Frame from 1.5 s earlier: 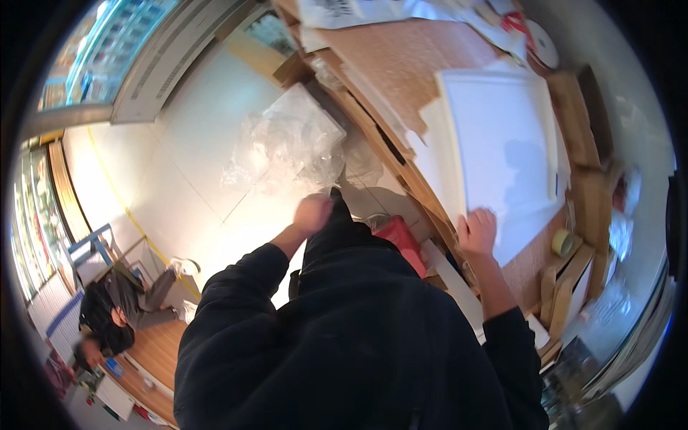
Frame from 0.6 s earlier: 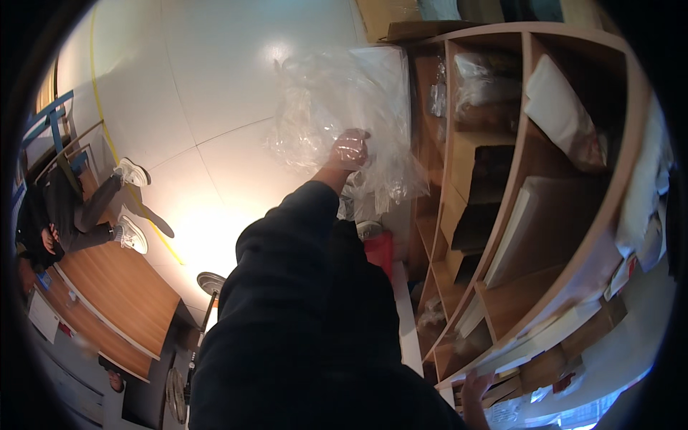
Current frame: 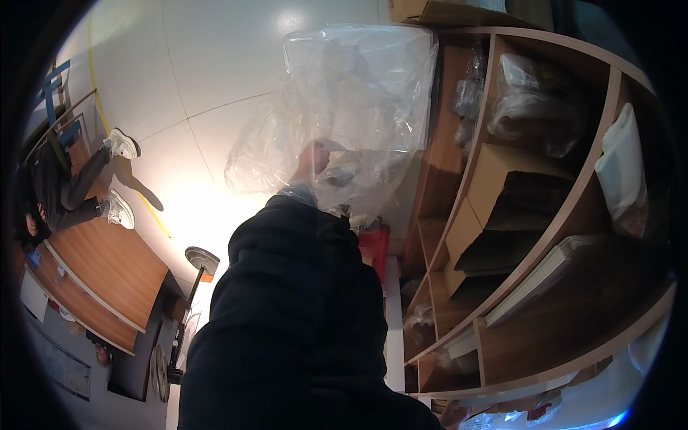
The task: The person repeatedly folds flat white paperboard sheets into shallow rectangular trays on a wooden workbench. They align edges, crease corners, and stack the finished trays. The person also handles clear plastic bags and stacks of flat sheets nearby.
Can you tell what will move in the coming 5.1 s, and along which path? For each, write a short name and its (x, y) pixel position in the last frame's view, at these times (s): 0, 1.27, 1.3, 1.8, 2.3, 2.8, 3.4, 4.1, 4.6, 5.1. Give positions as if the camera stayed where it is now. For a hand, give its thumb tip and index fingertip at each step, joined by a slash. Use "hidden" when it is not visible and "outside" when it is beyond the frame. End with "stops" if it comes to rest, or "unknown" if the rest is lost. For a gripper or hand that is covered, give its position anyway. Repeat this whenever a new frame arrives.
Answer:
white box lid with blue Life print: hidden hidden hidden hidden hidden (524, 374) (514, 411) (494, 429) (513, 384) (505, 398)
white square base board: (365, 91) (362, 94) (362, 94) (363, 93) (362, 91) (368, 108) outside (522, 410) (527, 350) (515, 362)
large clear plastic bag: (339, 118) (338, 119) (338, 119) (339, 118) (342, 116) (378, 117) stops
left hand: (327, 151)/(325, 147) (323, 165)/(322, 164) (322, 167)/(321, 165) (314, 155)/(308, 150) (313, 143)/(307, 143) (311, 141)/(294, 131) unknown
right hand: (450, 400)/(447, 408) (447, 411)/(453, 408) (447, 411)/(453, 408) (449, 410)/(452, 409) (452, 402)/(452, 404) (457, 383)/(458, 380) (453, 369)/(453, 373) (462, 401)/(472, 383) (457, 364)/(460, 352) (448, 380)/(450, 367)

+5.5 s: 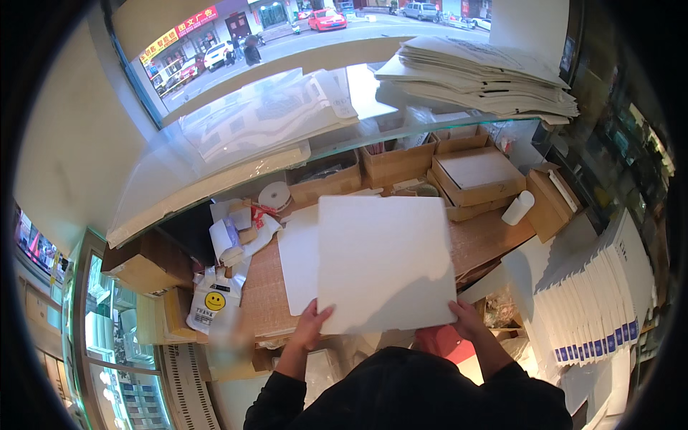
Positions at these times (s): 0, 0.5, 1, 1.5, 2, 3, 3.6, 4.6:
white box lid with blue Life print: (385, 263) (509, 302) (610, 218) (637, 264) (638, 266) (636, 256) stops
white die-cut paperboard tray sheet: (304, 256) (304, 256) (304, 256) (304, 256) (304, 256) (343, 262) (346, 258) (344, 253)
left hand: (332, 307)/(330, 298) (416, 327)/(437, 319) (390, 287)/(398, 258) (371, 307)/(377, 295) (352, 310)/(355, 301) (347, 323)/(344, 313) (345, 314)/(345, 310) (339, 297)/(333, 290)
right hand: (450, 301)/(441, 298) (571, 302)/(551, 291) (630, 308)/(629, 286) (635, 293)/(625, 292) (631, 293)/(617, 304) (403, 303)/(402, 298) (392, 288)/(395, 279) (387, 282)/(391, 268)

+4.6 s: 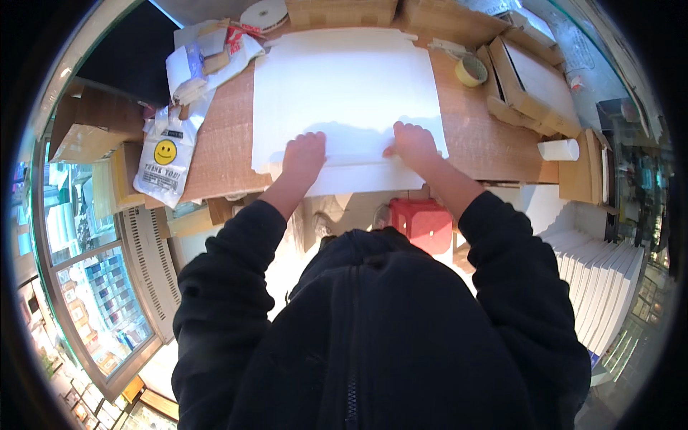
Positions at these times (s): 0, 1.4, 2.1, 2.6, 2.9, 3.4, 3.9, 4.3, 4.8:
white die-cut paperboard tray sheet: (346, 99) (380, 103) (361, 125) (362, 118) (360, 112) (354, 110) (356, 107) (356, 100) (359, 100)
left hand: (323, 153)/(317, 142) (347, 176)/(350, 150) (349, 219)/(353, 193) (338, 205)/(339, 189) (332, 189)/(327, 177) (328, 184)/(329, 180) (337, 177)/(333, 172) (329, 158)/(319, 150) (326, 158)/(318, 164)
right hand: (388, 149)/(399, 135) (485, 109)/(464, 108) (402, 187)/(391, 184) (404, 199)/(403, 187) (407, 182)/(407, 174) (387, 174)/(389, 165) (372, 173)/(372, 172) (389, 154)/(403, 144) (381, 156)/(387, 162)

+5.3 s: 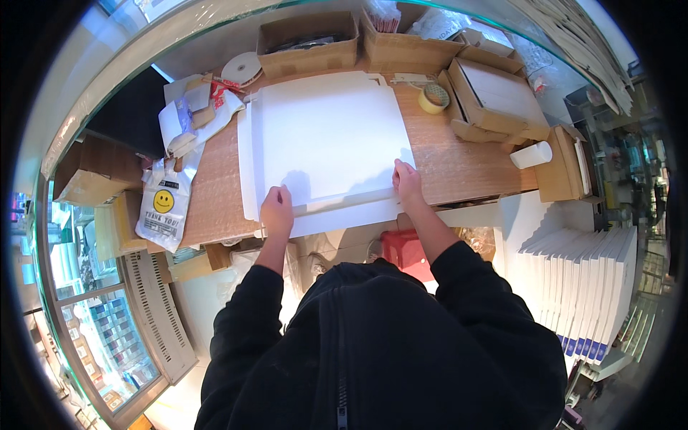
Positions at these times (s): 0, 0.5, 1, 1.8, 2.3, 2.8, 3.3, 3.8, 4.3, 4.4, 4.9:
white die-cut paperboard tray sheet: (328, 142) (335, 144) (363, 163) (325, 160) (325, 161) (325, 160) (326, 160) (324, 159) (323, 152) stops
left hand: (288, 189)/(286, 196) (336, 206)/(335, 189) (275, 215)/(274, 187) (312, 242)/(317, 224) (304, 243)/(304, 223) (306, 244)/(307, 225) (307, 244)/(309, 226) (307, 243)/(305, 230) (308, 218)/(303, 212) (310, 223)/(308, 218) (317, 222)/(315, 218)
right hand: (397, 161)/(396, 176) (458, 152)/(453, 158) (433, 173)/(422, 164) (386, 196)/(385, 222) (357, 213)/(350, 205) (381, 188)/(358, 183) (377, 185)/(358, 201) (378, 228)/(374, 214) (373, 195)/(376, 179) (372, 197)/(374, 186) (349, 212)/(347, 209)

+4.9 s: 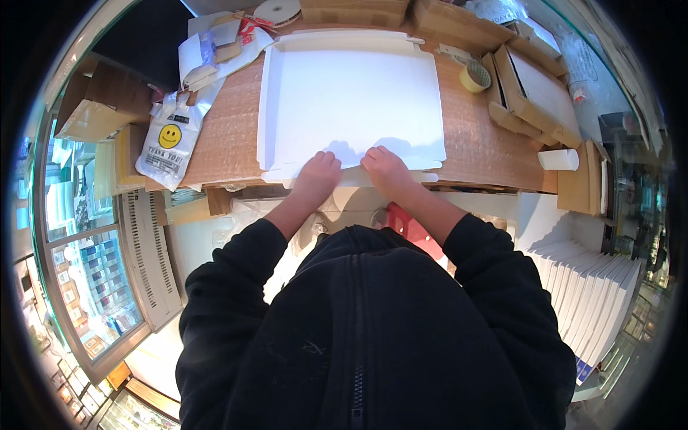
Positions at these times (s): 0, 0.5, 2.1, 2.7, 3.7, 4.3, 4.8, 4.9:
white die-cut paperboard tray sheet: (353, 104) (353, 99) (378, 116) (373, 110) (358, 104) (353, 100) (355, 95) (355, 91)
left hand: (333, 176)/(332, 172) (344, 161)/(336, 157) (364, 182)/(374, 160) (346, 201)/(354, 184) (313, 170)/(317, 160) (325, 172)/(325, 168) (321, 165)/(317, 161) (320, 153)/(312, 147)
right hand: (369, 171)/(368, 168) (383, 156)/(396, 144) (494, 139)/(475, 138) (401, 176)/(392, 175) (399, 175)/(401, 166) (373, 171)/(374, 165) (392, 166)/(389, 160) (392, 155)/(394, 148)

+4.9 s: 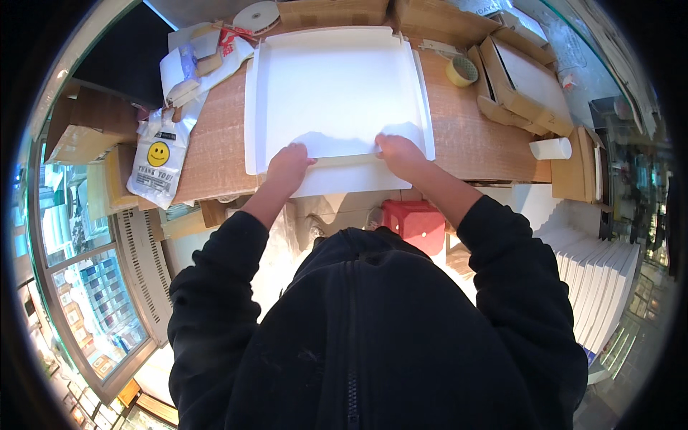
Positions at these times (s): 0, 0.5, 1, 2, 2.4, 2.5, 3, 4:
white die-cut paperboard tray sheet: (340, 95) (338, 96) (340, 96) (337, 101) (331, 105) (331, 97) (327, 113) (342, 114)
left hand: (309, 160)/(301, 154) (324, 161)/(317, 166) (273, 146)/(277, 162) (333, 160)/(327, 151) (342, 171)/(349, 163) (340, 198)/(351, 189) (228, 170)/(227, 152) (279, 199)/(276, 196)
right hand: (382, 156)/(383, 149) (351, 154)/(361, 158) (395, 129)/(394, 146) (417, 150)/(409, 154) (403, 173)/(405, 165) (410, 169)/(413, 162) (437, 179)/(439, 172) (422, 183)/(422, 179)

